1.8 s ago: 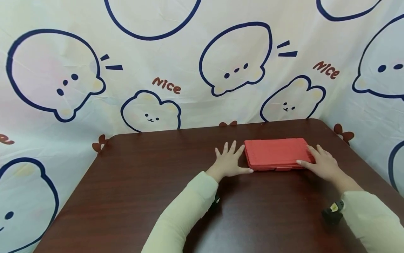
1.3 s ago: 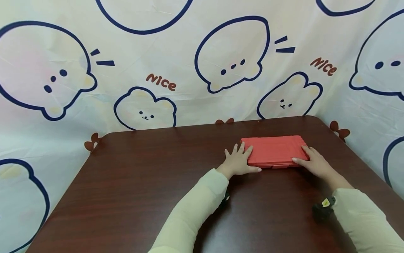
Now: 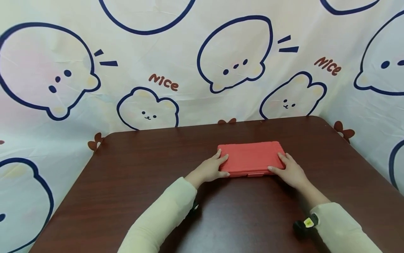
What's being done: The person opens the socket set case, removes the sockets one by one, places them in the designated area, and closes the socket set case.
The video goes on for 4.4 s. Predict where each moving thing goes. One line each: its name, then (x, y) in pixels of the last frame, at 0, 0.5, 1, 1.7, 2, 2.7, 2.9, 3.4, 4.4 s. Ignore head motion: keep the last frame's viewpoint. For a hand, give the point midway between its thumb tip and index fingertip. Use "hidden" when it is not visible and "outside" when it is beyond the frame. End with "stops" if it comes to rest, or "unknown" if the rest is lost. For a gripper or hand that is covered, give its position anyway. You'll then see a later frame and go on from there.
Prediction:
red plastic socket set case: (251, 159) (234, 167) (220, 177) stops
left hand: (226, 164) (206, 174) (191, 186) stops
right hand: (270, 159) (253, 167) (239, 177) (233, 188) (230, 194) (226, 196) (224, 192) (222, 190) (231, 197)

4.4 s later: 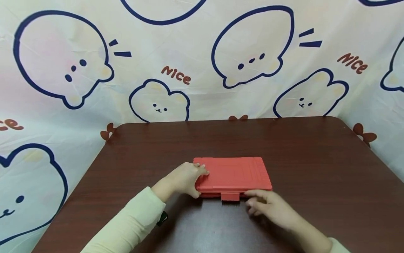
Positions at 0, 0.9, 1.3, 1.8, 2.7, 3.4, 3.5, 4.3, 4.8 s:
red plastic socket set case: (232, 176) (229, 187) (228, 188) (227, 182) stops
left hand: (201, 185) (197, 186) (194, 174) (186, 188) (194, 193) stops
right hand: (241, 196) (256, 187) (256, 170) (255, 151) (253, 138) (247, 147) stops

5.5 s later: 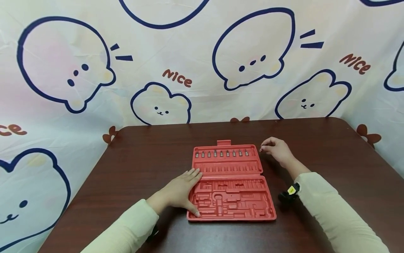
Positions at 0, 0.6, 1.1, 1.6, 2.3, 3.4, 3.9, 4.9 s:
small metal bit socket: (260, 152) (273, 158) (273, 160) (273, 159) hidden hidden hidden (273, 159)
small metal bit socket: (247, 153) (247, 153) (247, 153) (247, 153) (247, 153) (248, 153) (248, 152) (265, 146)
right hand: (258, 146) (268, 154) (267, 155) (268, 152) (251, 147) (242, 151) (243, 148) (263, 140)

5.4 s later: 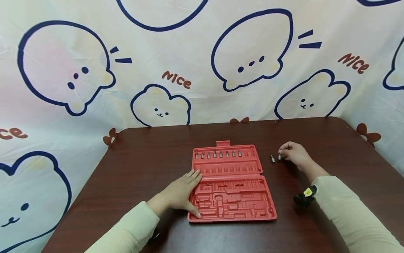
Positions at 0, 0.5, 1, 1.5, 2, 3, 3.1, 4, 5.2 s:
small metal bit socket: (240, 153) (240, 153) (240, 153) (240, 153) (240, 153) (240, 154) (240, 154) (240, 152) (261, 153)
right hand: (275, 150) (272, 154) (272, 155) (275, 150) (257, 144) (234, 153) (234, 152) (235, 149) (257, 148)

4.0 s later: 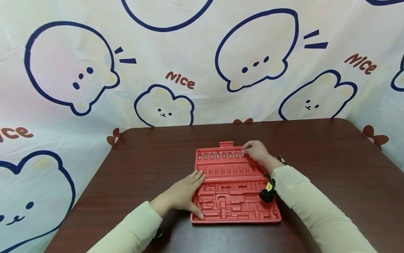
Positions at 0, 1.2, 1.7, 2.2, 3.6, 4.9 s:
small metal bit socket: (243, 153) (265, 155) (286, 157) (288, 162) (284, 161) (284, 161)
right hand: (239, 150) (261, 149) (282, 151) (283, 155) (284, 153) (242, 149)

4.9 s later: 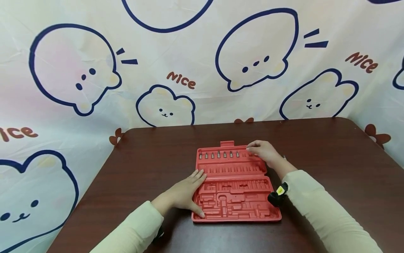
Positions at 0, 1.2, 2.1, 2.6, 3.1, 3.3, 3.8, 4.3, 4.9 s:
small metal bit socket: (237, 154) (238, 154) (238, 154) (238, 153) (241, 148) (246, 148) (270, 151) (288, 154) (293, 162)
right hand: (243, 148) (236, 152) (234, 149) (233, 153) (237, 145) (242, 144) (267, 146) (284, 149) (288, 157)

